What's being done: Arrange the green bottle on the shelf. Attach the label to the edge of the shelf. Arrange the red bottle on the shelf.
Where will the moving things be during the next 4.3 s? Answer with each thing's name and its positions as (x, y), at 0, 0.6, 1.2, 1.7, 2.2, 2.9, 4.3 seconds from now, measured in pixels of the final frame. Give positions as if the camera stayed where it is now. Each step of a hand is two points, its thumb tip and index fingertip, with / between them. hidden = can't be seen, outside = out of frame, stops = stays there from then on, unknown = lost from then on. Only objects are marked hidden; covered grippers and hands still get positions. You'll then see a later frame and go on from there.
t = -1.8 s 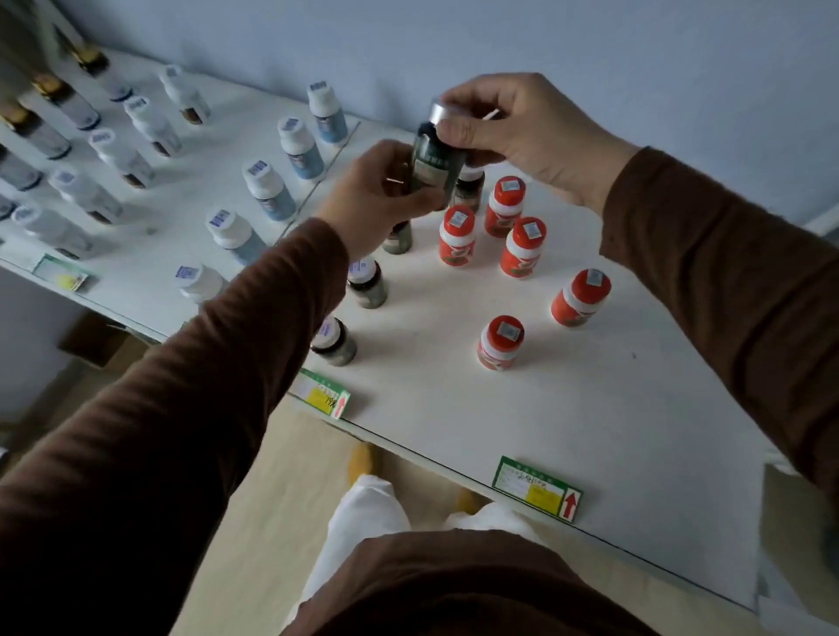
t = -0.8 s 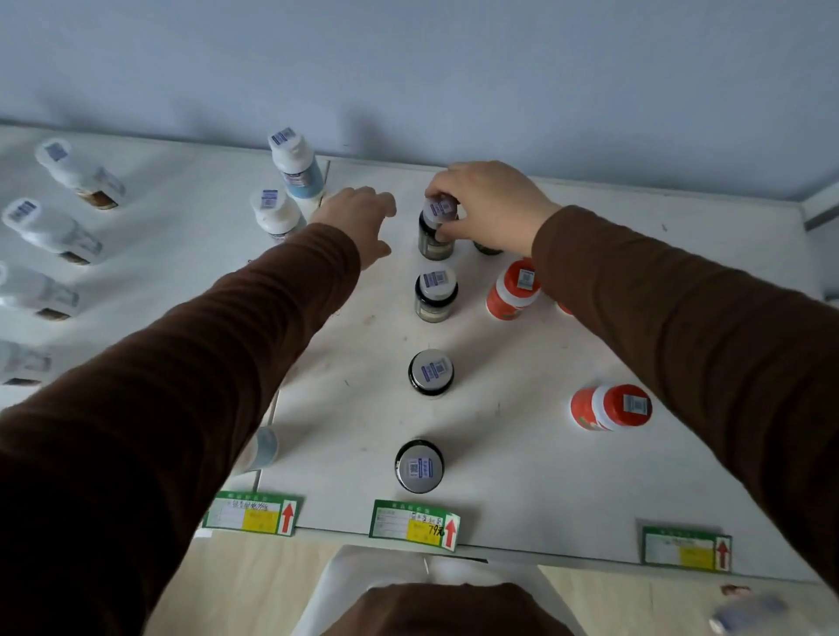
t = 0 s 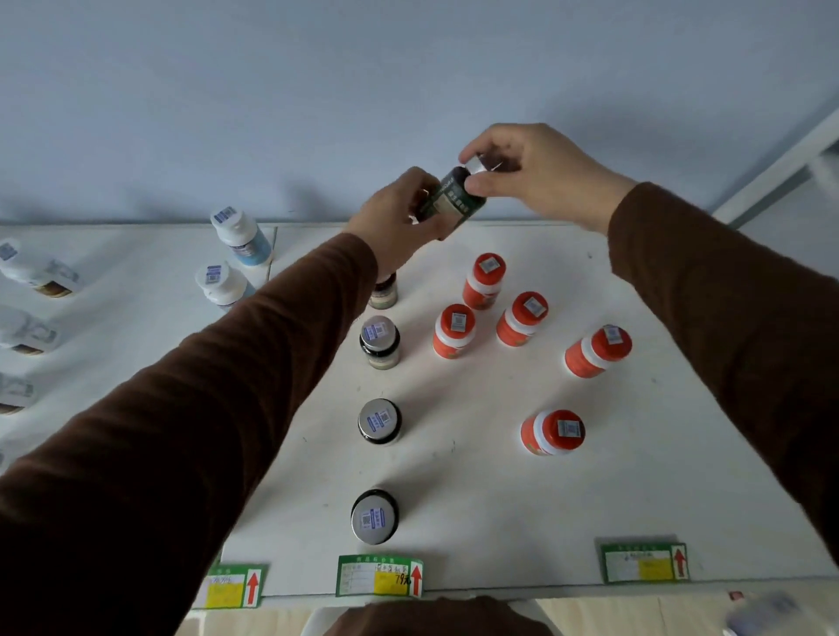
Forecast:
dark green bottle with silver cap: (455, 197) (448, 165) (385, 223) stops
left hand: (449, 219)/(436, 201) (428, 168)/(444, 171) (345, 225)/(352, 200) (334, 237)/(335, 213) (404, 348)/(406, 308) (630, 610)/(603, 557) (579, 543)/(557, 510)
right hand: (468, 184)/(462, 165) (457, 129)/(458, 130) (387, 219)/(376, 197) (397, 214)/(384, 190) (486, 336)/(472, 308) (703, 605)/(699, 620) (694, 556)/(687, 579)

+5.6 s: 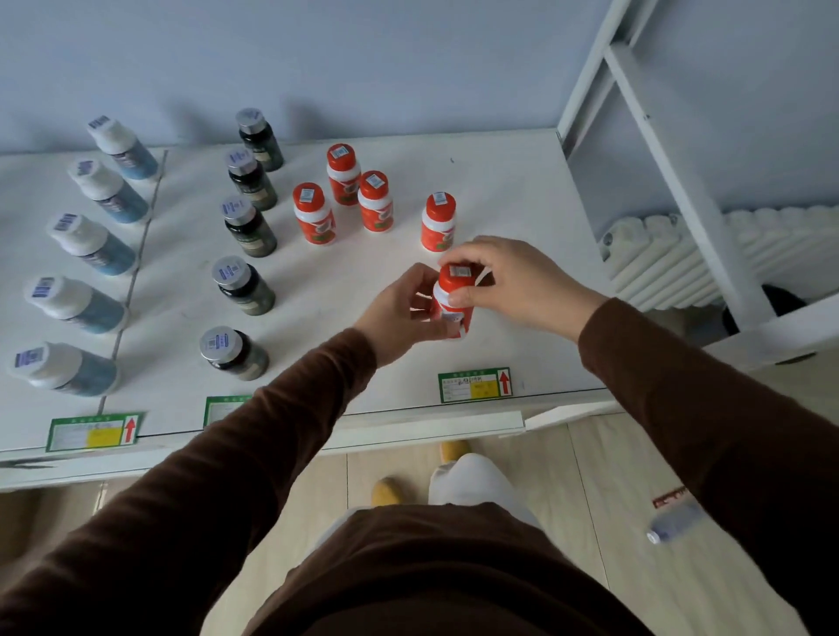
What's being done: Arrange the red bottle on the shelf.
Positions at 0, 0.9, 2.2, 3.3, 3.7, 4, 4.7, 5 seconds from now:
red and white bottle: (454, 299) (463, 326) stops
red and white bottle: (438, 220) (435, 221) (450, 228) (445, 261) stops
red and white bottle: (375, 201) (375, 201) (375, 201) (378, 203) (403, 159) (406, 162) (434, 202) (433, 204)
left hand: (459, 329)/(449, 292) (451, 243)/(427, 215) (433, 241)/(438, 219) (396, 225)/(361, 197) (394, 160)/(398, 160) (382, 160)/(415, 177) (403, 229)/(398, 195) (398, 232)/(390, 200)
right hand: (448, 295)/(440, 262) (444, 212)/(422, 193) (445, 227)/(442, 202) (381, 190)/(360, 179) (396, 106)/(405, 120) (403, 97)/(424, 132) (431, 200)/(423, 180) (430, 207)/(418, 178)

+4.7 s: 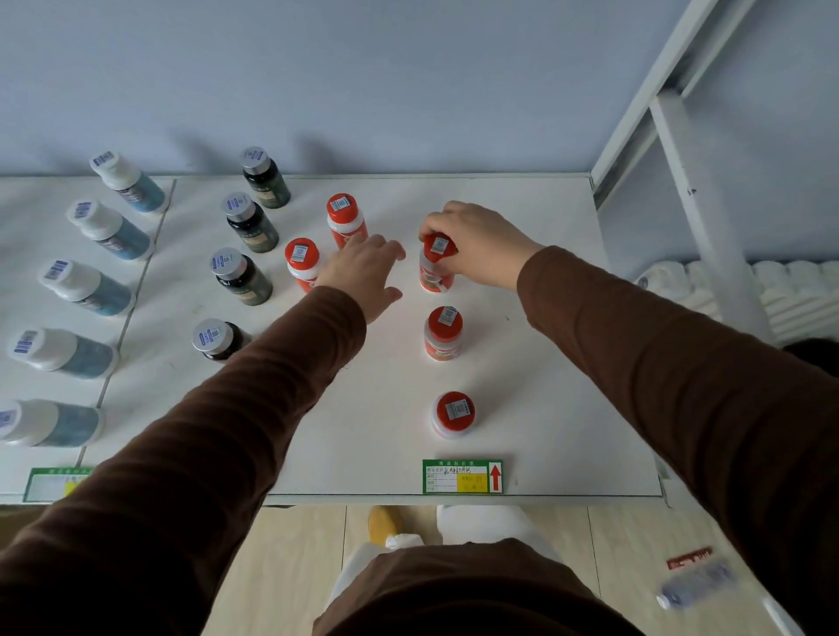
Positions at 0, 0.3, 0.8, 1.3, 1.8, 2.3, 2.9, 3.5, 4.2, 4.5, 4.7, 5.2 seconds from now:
red and white bottle: (303, 262) (303, 262) (303, 262) (309, 238) (365, 198) (428, 160) (434, 204) (429, 184) stops
red and white bottle: (346, 220) (346, 220) (346, 220) (346, 220) (346, 220) (346, 220) (346, 220) (344, 221) (371, 170) (413, 141) (430, 157) (432, 165)
left hand: (402, 290)/(400, 251) (397, 293)/(391, 256) (314, 310)/(293, 288) (329, 272)/(304, 258) (344, 203)/(397, 219) (421, 199)/(410, 174) (409, 227)/(404, 191) (362, 248)/(337, 233) (345, 166)/(373, 175) (407, 166)/(398, 143) (399, 179)/(396, 154) (397, 189)/(396, 162)
right hand: (433, 265)/(427, 239) (432, 272)/(423, 237) (320, 250)/(290, 230) (315, 230)/(301, 211) (345, 134)/(384, 169) (421, 160)/(424, 135) (429, 213)/(423, 181) (347, 220)/(333, 204) (357, 113)/(381, 141) (409, 129)/(410, 105) (426, 150)/(421, 128) (438, 158)/(425, 134)

